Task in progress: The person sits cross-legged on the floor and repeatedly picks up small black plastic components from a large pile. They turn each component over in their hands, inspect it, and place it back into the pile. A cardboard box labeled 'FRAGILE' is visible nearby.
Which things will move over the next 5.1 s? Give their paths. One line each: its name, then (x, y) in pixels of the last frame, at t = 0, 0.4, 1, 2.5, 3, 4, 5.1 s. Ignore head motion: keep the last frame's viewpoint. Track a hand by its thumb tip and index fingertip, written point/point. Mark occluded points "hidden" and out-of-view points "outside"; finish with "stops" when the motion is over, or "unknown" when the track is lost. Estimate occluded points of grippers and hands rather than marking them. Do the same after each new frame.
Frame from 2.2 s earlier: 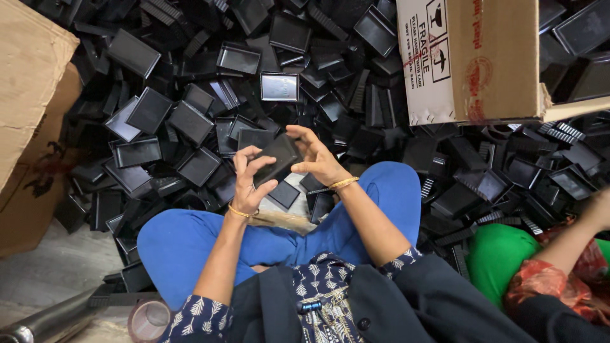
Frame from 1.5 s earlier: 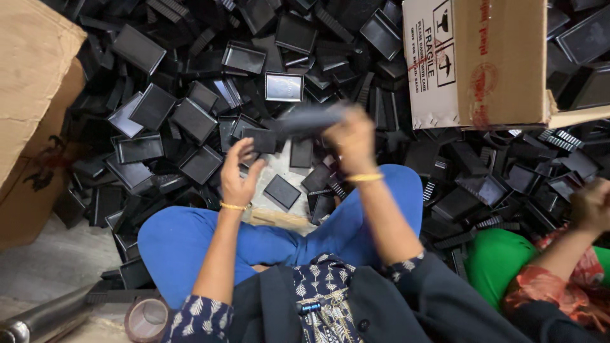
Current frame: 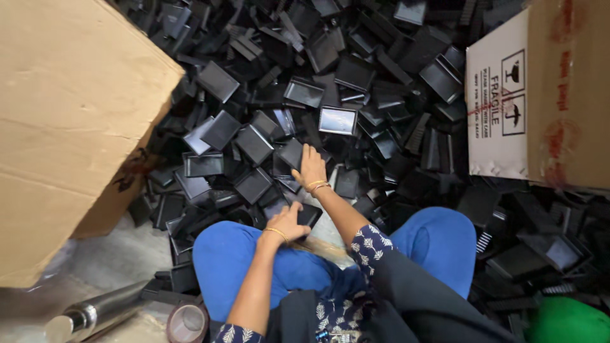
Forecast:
black plastic case half: (307, 215) (283, 166) (304, 185) hidden hidden hidden hidden
black plastic case half: (295, 154) (304, 169) (314, 186) hidden hidden hidden hidden
black plastic case half: hidden hidden hidden (315, 216) (314, 180) (273, 180) (309, 191)
black plastic case half: hidden hidden hidden hidden hidden (346, 181) (321, 201)
left hand: (307, 231)/(299, 205) (302, 190)/(284, 166) (308, 209)/(297, 175) (315, 211)/(322, 201) (309, 188)/(313, 175) (266, 181)/(268, 172) (314, 206)/(305, 180)
right hand: (289, 170)/(306, 138) (303, 181)/(306, 161) (311, 215)/(315, 164) (323, 174)/(327, 156) (337, 165)/(342, 157) (335, 193)/(350, 176) (320, 207)/(319, 168)

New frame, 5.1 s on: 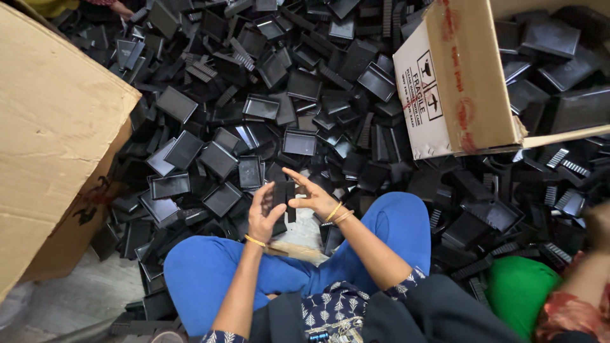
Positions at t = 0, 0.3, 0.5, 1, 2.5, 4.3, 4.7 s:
cardboard box labeled FRAGILE: (481, 78) (481, 78) (481, 78) (481, 78) (495, 89) (432, 117) (432, 117)
left hand: (285, 207)/(273, 184) (285, 212)/(277, 190) (290, 209)/(280, 187) (281, 210)/(275, 197) (267, 218)/(264, 207) (211, 240)/(187, 264) (270, 155)/(248, 151)
right hand: (290, 206)/(284, 171) (289, 209)/(283, 175) (293, 193)/(291, 168) (302, 189)/(298, 175) (457, 105)/(496, 88) unknown

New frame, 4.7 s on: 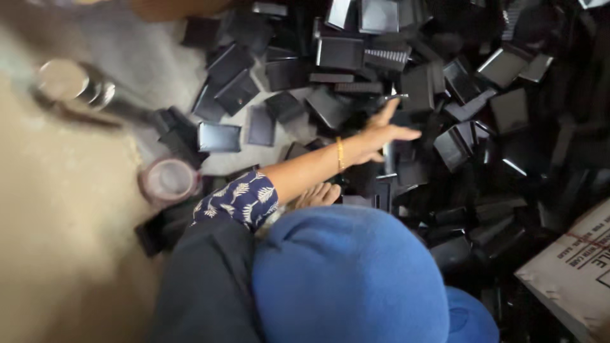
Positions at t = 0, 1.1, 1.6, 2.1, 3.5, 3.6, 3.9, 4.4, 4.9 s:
roll of tape: (169, 181) (169, 181) (169, 181) (169, 181) (169, 181) (177, 162) (159, 168) (162, 174) (172, 207)
left hand: (408, 131)/(384, 100) (382, 117)/(374, 72) (198, 190)/(181, 180) (212, 199)/(181, 173) (251, 129)/(233, 111) (215, 165)/(193, 147) (183, 169)/(178, 165) (195, 173)/(183, 166) (214, 174)/(205, 171)

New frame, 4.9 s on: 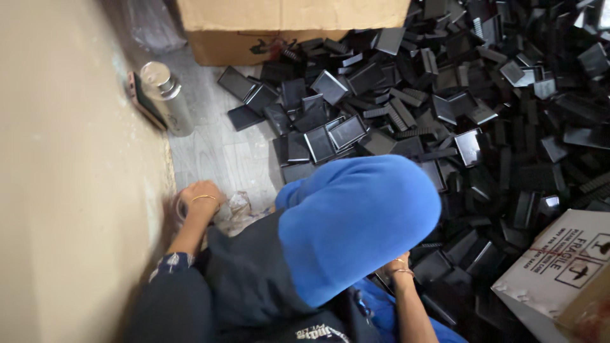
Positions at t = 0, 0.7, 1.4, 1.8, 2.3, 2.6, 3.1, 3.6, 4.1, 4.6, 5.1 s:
black ribbed case half: hidden hidden (390, 130) (491, 181) (469, 156) (562, 128) outside (551, 307) (526, 272) (544, 287) hidden
black plastic case half: hidden hidden hidden hidden hidden hidden (456, 273) (562, 320) (536, 285) (539, 291) hidden
left hand: (223, 193)/(215, 191) (325, 196)/(326, 188) (375, 128)/(385, 126) (475, 155)/(502, 148) (460, 148)/(502, 106) (532, 117)/(569, 84) (563, 276)/outside (514, 310)/(580, 300) (494, 278)/(568, 274) (509, 269)/(558, 263) (563, 235)/outside
right hand: (372, 259)/(378, 239) (385, 256)/(389, 249) (400, 250)/(413, 233) (377, 237)/(391, 227) (315, 237)/(331, 215) (326, 226)/(330, 213) (460, 267)/(461, 265) (536, 326)/(570, 321) (515, 301)/(551, 297) (551, 312)/(563, 303) (496, 238)/(522, 238)

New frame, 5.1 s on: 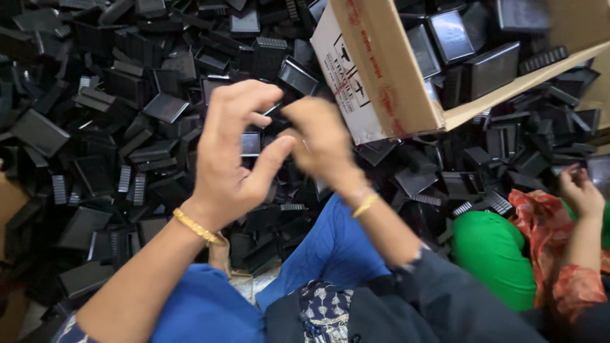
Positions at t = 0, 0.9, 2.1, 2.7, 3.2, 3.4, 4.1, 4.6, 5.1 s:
black plastic case half: hidden (256, 107) (292, 164) (311, 159) (464, 79) hidden hidden hidden hidden
black plastic case half: hidden hidden (309, 154) (326, 157) (467, 82) hidden hidden hidden hidden
left hand: (284, 140)/(266, 99) (273, 142)/(231, 64) (302, 194)/(302, 142) (307, 204)/(314, 141) (287, 150)/(275, 96) (278, 147)/(266, 97) (281, 163)/(282, 122) (271, 171)/(267, 101) (267, 170)/(262, 101)
right hand: (298, 136)/(304, 117) (234, 178)/(234, 161) (303, 187)/(308, 139) (336, 171)/(352, 128) (435, 92)/(462, 80) (346, 103)/(381, 81) (301, 145)/(295, 134) (276, 145)/(271, 135) (265, 199)/(262, 173)

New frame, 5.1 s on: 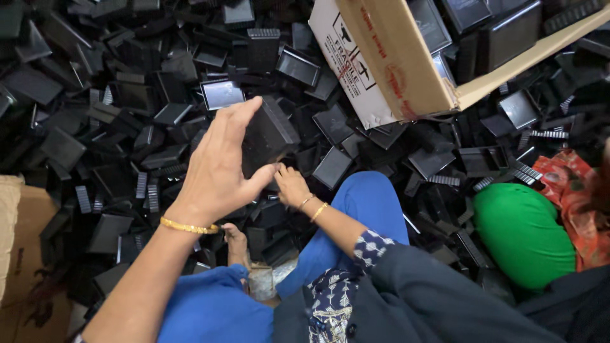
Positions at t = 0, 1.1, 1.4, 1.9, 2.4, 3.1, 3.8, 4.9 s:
black ribbed case half: (270, 135) (269, 142) (286, 144) (292, 150) (290, 148) (317, 136) hidden hidden
black plastic case half: hidden hidden (304, 128) (314, 150) (303, 151) (319, 144) hidden hidden
left hand: (271, 169)/(256, 99) (267, 175)/(263, 113) (288, 177)/(280, 115) (300, 182)/(283, 118) (299, 184)/(285, 121) (287, 164)/(289, 130) (275, 150)/(270, 115) (223, 151)/(81, 92)
right hand: (278, 191)/(272, 166) (273, 181)/(264, 160) (309, 143)/(296, 118) (319, 156)/(315, 117) (306, 169)/(308, 119) (343, 136)/(339, 108) (251, 159)/(245, 141) (248, 143)/(236, 123)

